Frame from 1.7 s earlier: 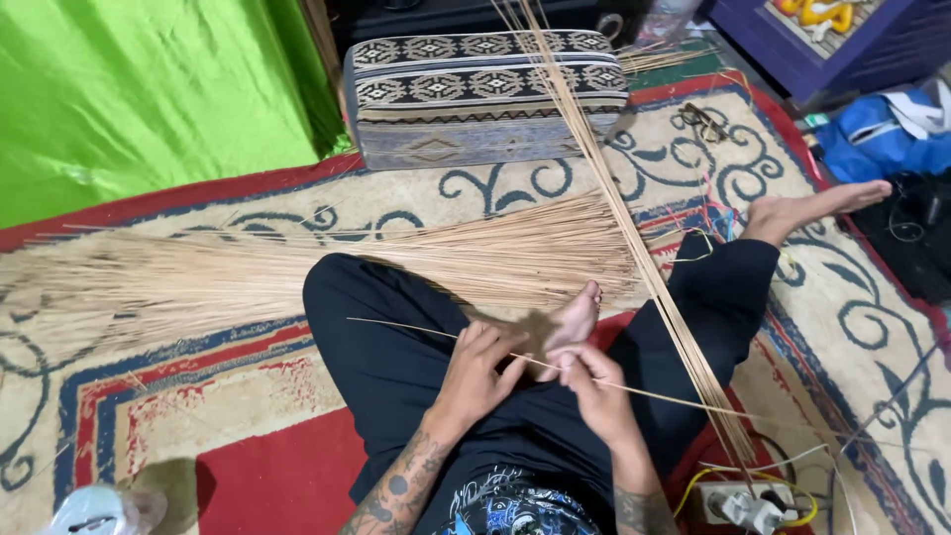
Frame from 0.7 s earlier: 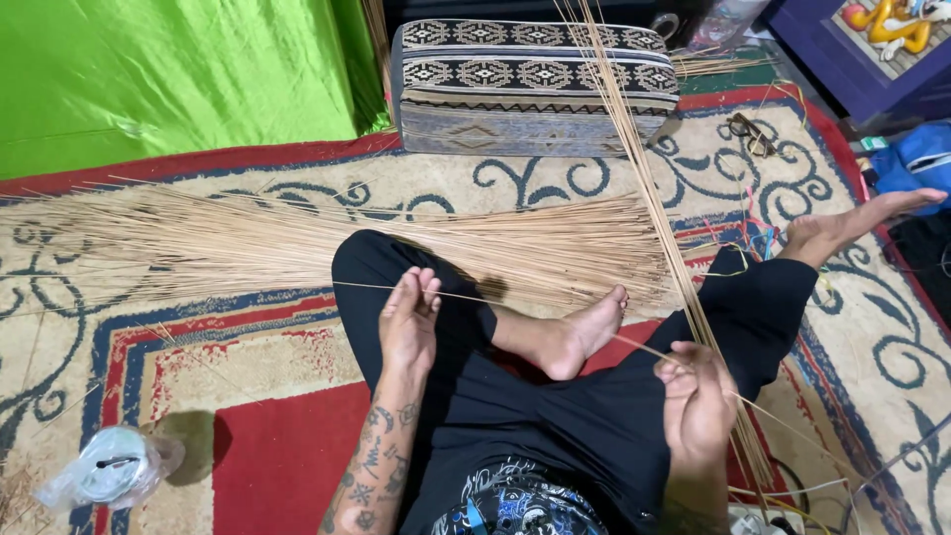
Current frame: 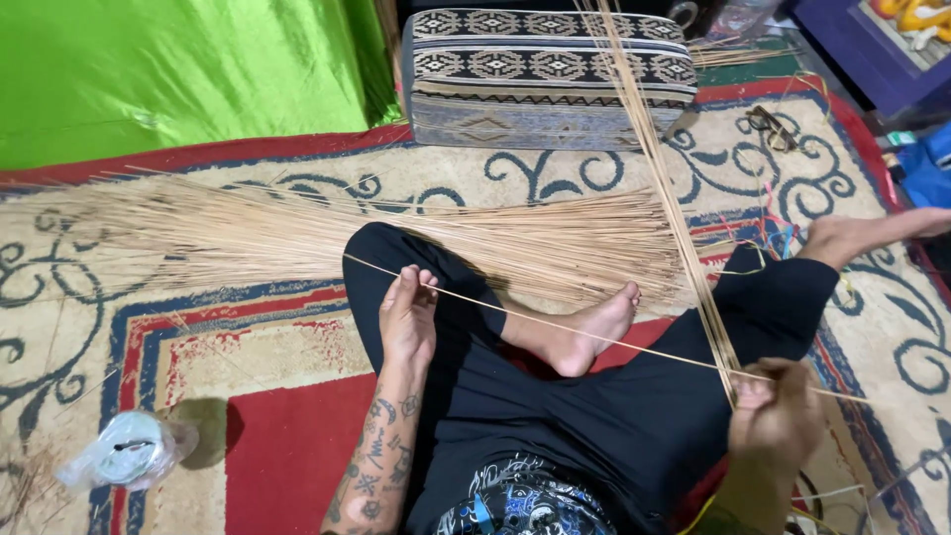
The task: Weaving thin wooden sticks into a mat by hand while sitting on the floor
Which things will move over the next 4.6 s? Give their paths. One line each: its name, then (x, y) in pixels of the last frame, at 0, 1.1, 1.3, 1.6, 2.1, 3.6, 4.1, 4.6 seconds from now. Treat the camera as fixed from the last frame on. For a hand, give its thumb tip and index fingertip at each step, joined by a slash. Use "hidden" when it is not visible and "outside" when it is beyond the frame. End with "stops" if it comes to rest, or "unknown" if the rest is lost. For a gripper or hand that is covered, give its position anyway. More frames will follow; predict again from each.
thin wooden stick: (602, 339) (601, 352) (563, 317) (554, 317) (482, 299) (418, 237) (792, 227) (639, 356)
left hand: (408, 271)/(415, 269) (533, 327)/(545, 319) (467, 290)/(476, 281) (449, 286)/(453, 280) (427, 284)/(431, 282) (506, 311)/(498, 316) (554, 372)/(566, 372) (514, 352)/(520, 353)
right hand: (802, 366)/(763, 367) (610, 342)/(585, 339) (643, 335)/(624, 329) (634, 334)/(619, 328) (656, 336)/(643, 330) (547, 371)/(540, 359) (567, 353)/(571, 344) (586, 349)/(585, 338)

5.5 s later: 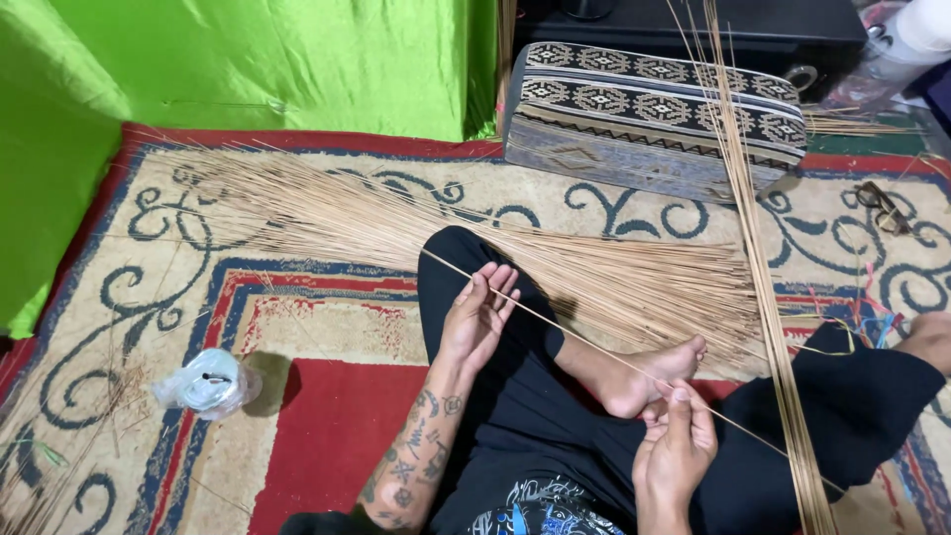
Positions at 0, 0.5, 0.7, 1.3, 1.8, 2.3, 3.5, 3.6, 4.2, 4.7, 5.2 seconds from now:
thin wooden stick: (594, 346) (620, 356) (603, 340) (575, 334) (583, 337) (590, 344) (596, 315) (591, 333) (620, 260) (577, 295) (593, 314)
left hand: (477, 276)/(492, 267) (498, 290)/(504, 289) (471, 280)/(476, 272) (379, 257)/(389, 252) (466, 277)/(471, 272) (473, 275)/(486, 267) (504, 276)/(512, 271) (516, 276)/(523, 261) (599, 235)/(617, 233) (597, 299)/(606, 295) (562, 296)/(564, 292)
right hand: (681, 390)/(678, 383) (708, 389)/(700, 386) (744, 397)/(734, 384) (744, 396)/(735, 386) (690, 387)/(682, 378) (693, 391)/(685, 382) (703, 390)/(697, 388) (706, 393)/(702, 389) (739, 250)/(718, 245) (631, 318)/(621, 312) (633, 328)/(630, 326)

